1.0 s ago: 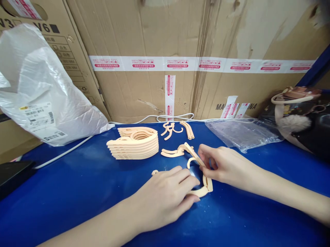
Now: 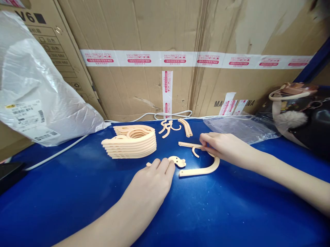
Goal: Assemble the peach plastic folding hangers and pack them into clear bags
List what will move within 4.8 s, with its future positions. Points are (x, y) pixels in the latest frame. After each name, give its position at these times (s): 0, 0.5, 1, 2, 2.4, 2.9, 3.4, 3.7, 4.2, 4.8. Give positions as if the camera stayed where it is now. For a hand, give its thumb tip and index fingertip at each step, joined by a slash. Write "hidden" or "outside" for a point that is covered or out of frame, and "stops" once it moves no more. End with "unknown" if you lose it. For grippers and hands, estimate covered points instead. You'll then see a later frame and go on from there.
peach folding hanger: (212, 162) (205, 152) (203, 150) (204, 150) (204, 149) (204, 149) (203, 152) (202, 154) (201, 154) (202, 151)
peach hanger clip: (174, 160) (171, 161) (174, 154) (177, 163) (174, 166) (175, 169) (177, 171) (175, 175) (174, 177) (174, 180)
peach hanger clip: (179, 164) (177, 162) (173, 162) stops
left hand: (159, 173)/(171, 164) (154, 173)/(165, 170) (158, 162)/(171, 149) (175, 165)/(177, 170) (180, 172)/(172, 175) (179, 171)/(173, 173) (178, 172)/(170, 173) (177, 173)/(172, 172) (177, 176)/(171, 174) (178, 177)/(172, 178)
right hand: (203, 146)/(207, 148) (193, 171)/(197, 173) (191, 170)/(194, 168) (192, 170)/(182, 164) (192, 171)/(183, 164) (192, 172)/(184, 165) (192, 173)/(181, 167) (192, 175)/(183, 172) stops

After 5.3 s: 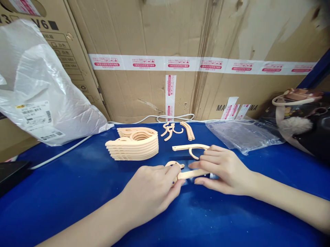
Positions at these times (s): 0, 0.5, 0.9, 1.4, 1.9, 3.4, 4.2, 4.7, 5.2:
peach folding hanger: (199, 159) (206, 164) (208, 169) (207, 167) (209, 170) (205, 172) (199, 179) (205, 198) (201, 201)
peach hanger clip: (174, 181) hidden hidden hidden hidden (187, 186) hidden hidden (183, 183)
peach hanger clip: (173, 163) (173, 163) (173, 163) (173, 163) (173, 163) (173, 163) (171, 165) (169, 166) (186, 155)
left hand: (182, 177)/(178, 179) (180, 178)/(179, 178) (188, 209)/(191, 194) (179, 185)/(184, 178) (178, 197)/(181, 200) (188, 200)/(193, 189) (184, 187)/(190, 181) (186, 208)/(196, 206) (182, 205)/(195, 203)
right hand: (196, 181)/(191, 170) (200, 151)/(195, 154) (201, 153)/(193, 153) (200, 151)/(195, 152) (200, 153)/(194, 153) (200, 152)/(193, 153) (198, 170)/(192, 173) (187, 166)/(181, 163) (196, 144)/(195, 145)

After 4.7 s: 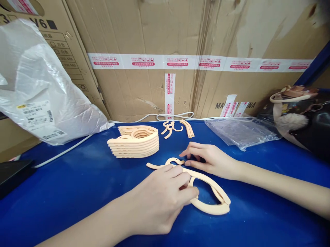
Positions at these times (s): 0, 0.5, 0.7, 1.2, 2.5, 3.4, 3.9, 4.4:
peach folding hanger: (204, 191) (200, 193) (195, 183) (184, 169) (176, 168) (180, 162) stops
peach hanger clip: hidden (183, 178) (182, 167) (178, 156) (175, 150) (176, 150) (177, 150) (177, 153)
peach hanger clip: (170, 161) (186, 150) (206, 140) (201, 154) (204, 176) (195, 150) (202, 154) (200, 160)
left hand: (186, 200)/(196, 198) (182, 197)/(194, 196) (179, 184)/(191, 181) (181, 175)/(181, 164) (184, 175)/(177, 160) (184, 174)/(182, 176) (177, 167)/(180, 171) (182, 171)/(180, 172)
right hand: (187, 161)/(181, 158) (195, 140)/(194, 141) (207, 127)/(203, 127) (195, 155)/(186, 146) (195, 188)/(197, 187) (197, 151)/(199, 158) (196, 158)/(205, 167) (193, 164)/(200, 171)

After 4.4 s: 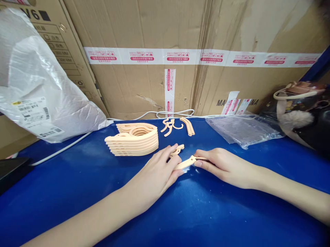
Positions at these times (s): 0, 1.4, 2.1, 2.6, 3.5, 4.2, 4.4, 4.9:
peach folding hanger: (180, 160) (182, 162) (184, 163) (178, 176) (178, 173) (185, 169) (190, 169) (191, 172)
peach hanger clip: (200, 158) (203, 166) (203, 167) (203, 174) hidden (190, 158) (192, 159) (177, 174)
left hand: (182, 170)/(179, 171) (181, 172)/(181, 172) (183, 173)/(184, 173) (173, 170)/(184, 164) (174, 160)/(181, 158) (169, 163)/(183, 155) (174, 172)/(184, 156) (189, 189)/(186, 153)
right hand: (193, 163)/(201, 170) (197, 167)/(193, 163) (198, 169)/(194, 165) (207, 189)/(204, 193) (208, 190)/(192, 188) (200, 153)/(191, 153) (197, 158)/(193, 159) (195, 155)/(197, 156)

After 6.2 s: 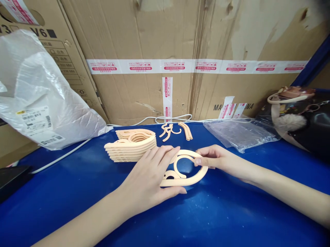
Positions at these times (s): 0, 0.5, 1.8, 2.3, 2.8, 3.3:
peach folding hanger: (185, 168) (185, 168) (133, 124) (132, 133) stops
left hand: (187, 191)/(182, 151) (189, 194)/(184, 150) (133, 133)/(130, 110) (132, 141)/(132, 120) (134, 143)/(132, 122) (128, 135)/(131, 120)
right hand: (194, 163)/(196, 169) (194, 163)/(194, 168) (190, 180)/(178, 159) stops

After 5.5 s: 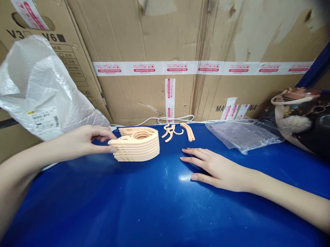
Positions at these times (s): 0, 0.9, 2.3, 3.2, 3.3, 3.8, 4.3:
pair of peach hanger arms: (189, 131) (189, 131) (199, 158) (193, 178) stops
peach hanger hook: (178, 133) (178, 133) (178, 133) (184, 138) (188, 143) (194, 154) (198, 160)
right hand: (192, 179)/(181, 160) (192, 179)/(180, 160) (204, 162)/(203, 157) (187, 143)/(191, 145) (191, 148)/(196, 151) (200, 164)/(205, 163) (196, 151)/(199, 152)

